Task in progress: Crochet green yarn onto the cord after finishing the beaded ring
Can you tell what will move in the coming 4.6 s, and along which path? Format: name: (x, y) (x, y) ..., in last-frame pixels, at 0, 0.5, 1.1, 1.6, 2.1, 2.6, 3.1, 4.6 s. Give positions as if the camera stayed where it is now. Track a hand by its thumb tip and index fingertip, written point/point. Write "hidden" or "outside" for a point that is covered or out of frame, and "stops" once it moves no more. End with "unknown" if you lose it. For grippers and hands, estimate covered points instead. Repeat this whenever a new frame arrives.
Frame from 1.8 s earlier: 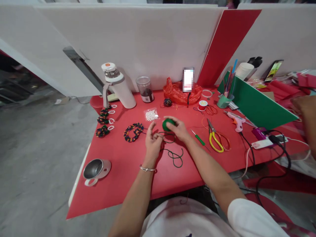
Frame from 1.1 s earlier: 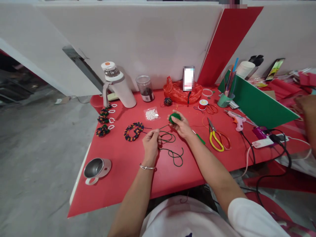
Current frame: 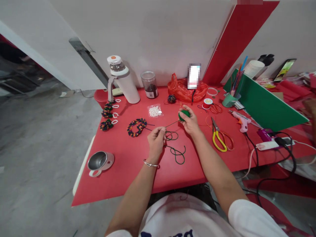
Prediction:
green yarn ball: (184, 115) (191, 113) (178, 124) (179, 119) (183, 118) (191, 113) (176, 120) (185, 114)
left hand: (166, 127)/(165, 131) (151, 127)/(147, 127) (174, 132)/(172, 134) (165, 128)/(162, 133) (154, 124)/(152, 132) (148, 123)/(149, 128) (169, 133)/(161, 119) (163, 128)/(161, 126)
right hand: (179, 113)/(184, 107) (191, 107)/(192, 105) (178, 126)/(173, 117) (176, 120)/(176, 114) (182, 115)/(181, 111) (191, 107)/(192, 106) (170, 123)/(170, 113) (182, 117)/(185, 104)

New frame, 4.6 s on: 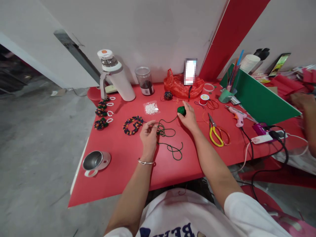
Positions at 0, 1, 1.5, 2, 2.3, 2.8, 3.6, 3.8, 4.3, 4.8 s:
green-handled crochet hook: (200, 133) (200, 133) (200, 133) (200, 133) (200, 133) (200, 133) (197, 134) (192, 125) (174, 129) (178, 126)
yellow-handled scissors: (214, 131) (214, 131) (214, 131) (213, 128) (214, 124) (217, 126) stops
left hand: (160, 126)/(158, 123) (175, 132)/(173, 130) (168, 126)/(167, 127) (170, 128)/(168, 127) (175, 131)/(173, 129) (177, 136)/(176, 135) (168, 129)/(168, 128) (168, 128)/(169, 128) (164, 126)/(164, 125) (168, 127)/(167, 132)
right hand: (179, 113)/(181, 101) (177, 115)/(175, 103) (175, 112)/(172, 108) (213, 132)/(213, 126) (218, 127)/(216, 122) (171, 138)/(169, 129) (199, 134)/(199, 135) (190, 128)/(188, 127) (163, 136)/(163, 133) (167, 131)/(163, 123)

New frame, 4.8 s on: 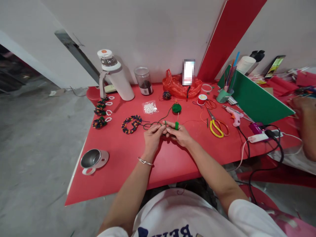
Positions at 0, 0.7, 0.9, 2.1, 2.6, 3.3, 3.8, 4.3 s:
green-handled crochet hook: (177, 125) (170, 133) (169, 131) (177, 130) stops
right hand: (165, 129)/(162, 122) (171, 132)/(165, 130) (172, 131)/(166, 131) (169, 129)/(166, 127) (166, 130)/(167, 130) (168, 129)/(169, 131) (167, 128)/(166, 128) (167, 127)/(167, 130)

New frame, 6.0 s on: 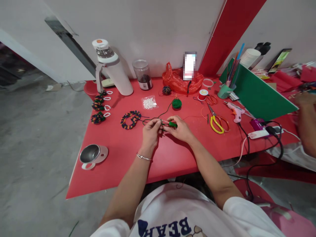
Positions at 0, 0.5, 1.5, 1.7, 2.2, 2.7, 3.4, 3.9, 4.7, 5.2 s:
green-handled crochet hook: (172, 124) (169, 123) (165, 115) (170, 118) (179, 131) (180, 129) (179, 125) (181, 124) stops
left hand: (163, 121)/(161, 121) (161, 120)/(158, 119) (153, 117)/(151, 119) (156, 118)/(154, 120) (164, 121)/(162, 123) (167, 123)/(165, 124) (172, 126)/(165, 125) (169, 125)/(165, 127) (164, 121)/(160, 125) (169, 123)/(166, 126)
right hand: (165, 126)/(167, 122) (167, 124)/(165, 125) (169, 124)/(167, 123) (162, 127)/(162, 120) (168, 127)/(162, 122) (169, 125)/(165, 121) (168, 123)/(163, 119) (171, 120)/(165, 117) stops

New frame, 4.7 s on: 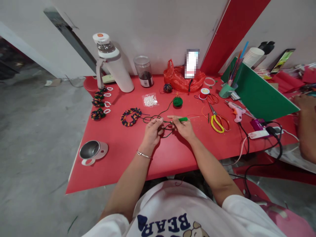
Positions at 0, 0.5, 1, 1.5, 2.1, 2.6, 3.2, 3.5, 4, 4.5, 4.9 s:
green-handled crochet hook: (183, 120) (183, 121) (183, 124) (183, 123) (175, 127) (178, 126) (178, 130) (178, 125) (179, 125) (179, 127) (179, 129)
left hand: (165, 119)/(161, 123) (170, 121)/(166, 124) (170, 123)/(168, 123) (170, 123)/(168, 121) (166, 120)/(162, 117) (167, 121)/(162, 116) (165, 122)/(162, 116) (163, 122)/(162, 117) (162, 123)/(161, 118) (161, 125)/(160, 119) (162, 123)/(161, 115)
right hand: (173, 116)/(166, 117) (172, 117)/(165, 117) (171, 120)/(162, 121) (176, 116)/(167, 114) (167, 124)/(163, 117) (168, 124)/(164, 121) (166, 128)/(161, 122) (168, 126)/(164, 122) (168, 127)/(165, 123) (169, 128)/(165, 126) (167, 129)/(163, 126)

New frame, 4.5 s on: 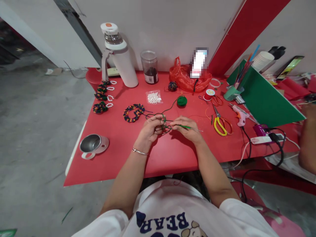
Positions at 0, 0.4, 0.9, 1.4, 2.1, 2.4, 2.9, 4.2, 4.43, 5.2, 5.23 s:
green-handled crochet hook: (184, 127) (183, 129) (180, 132) (187, 134) (187, 156) (197, 159) (193, 157) (209, 160) (207, 160) (197, 152) (197, 153)
left hand: (165, 123)/(164, 117) (166, 121)/(165, 114) (169, 118)/(160, 106) (172, 121)/(164, 105) (180, 132)/(168, 113) (186, 138)/(175, 116) (188, 137)/(175, 116) (179, 144)/(178, 126) (177, 145)/(178, 128) (186, 137)/(174, 118) (186, 136)/(173, 118)
right hand: (173, 128)/(169, 125) (171, 128)/(167, 124) (169, 126)/(165, 123) (177, 126)/(171, 123) (179, 146)/(176, 139) (186, 151)/(182, 145) (183, 144)/(185, 143) (193, 161)/(190, 154) (191, 160)/(188, 154) (188, 145)/(185, 140) (188, 145)/(184, 139)

